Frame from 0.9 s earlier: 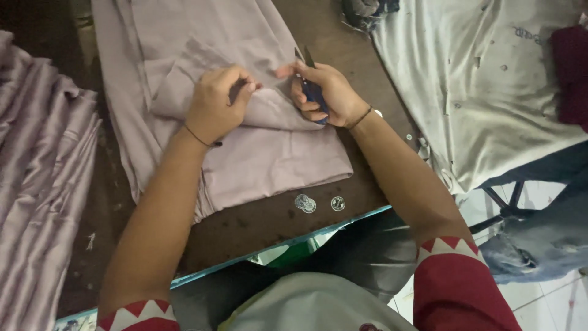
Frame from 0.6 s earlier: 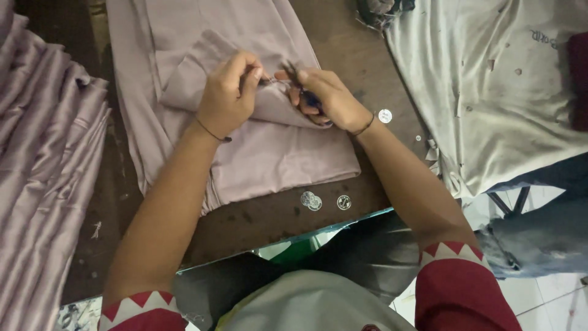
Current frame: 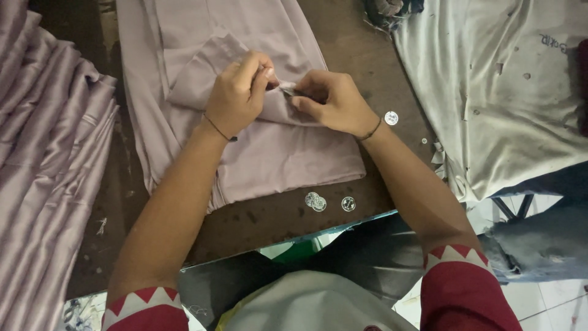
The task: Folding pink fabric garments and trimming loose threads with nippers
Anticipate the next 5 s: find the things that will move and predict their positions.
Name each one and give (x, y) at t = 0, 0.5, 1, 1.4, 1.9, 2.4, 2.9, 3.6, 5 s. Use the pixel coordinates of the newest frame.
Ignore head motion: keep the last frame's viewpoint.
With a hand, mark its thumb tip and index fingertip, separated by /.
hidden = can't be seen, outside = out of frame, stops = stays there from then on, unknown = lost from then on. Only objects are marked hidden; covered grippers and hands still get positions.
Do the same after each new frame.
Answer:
pink satin trousers with elastic waistband: (241, 96) (236, 105) (234, 107) (233, 94) (225, 114) (230, 112) (224, 114) stops
dark blue thread nippers: (305, 95) (332, 88) (335, 96) (332, 102) (341, 108) (288, 129) (273, 137) (270, 138) (267, 139)
left hand: (266, 68)/(270, 72) (142, 207)/(137, 223) (195, 123)/(201, 128) (205, 59)/(198, 45) (195, 176)/(192, 165) (241, 158)/(233, 150) (236, 147)/(230, 142) (238, 147)/(231, 143) (233, 140)/(228, 139)
right hand: (293, 101)/(297, 97) (317, 74)/(310, 72) (323, 109)/(331, 111) (320, 124)/(331, 114) (327, 139)/(322, 123) (277, 139)/(260, 117) (261, 155)/(252, 134) (263, 155)/(253, 142) (256, 156)/(245, 137)

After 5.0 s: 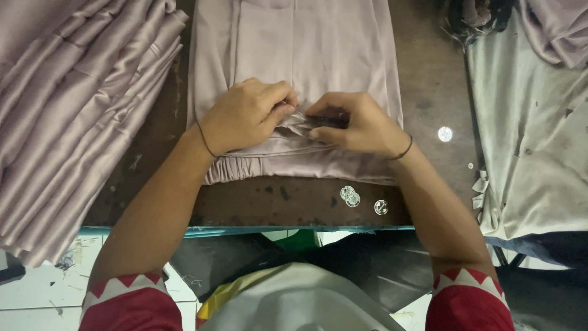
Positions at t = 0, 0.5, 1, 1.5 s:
left hand: (295, 111)/(290, 108) (296, 111)/(291, 107) (296, 109)/(289, 107) (251, 95)/(250, 104)

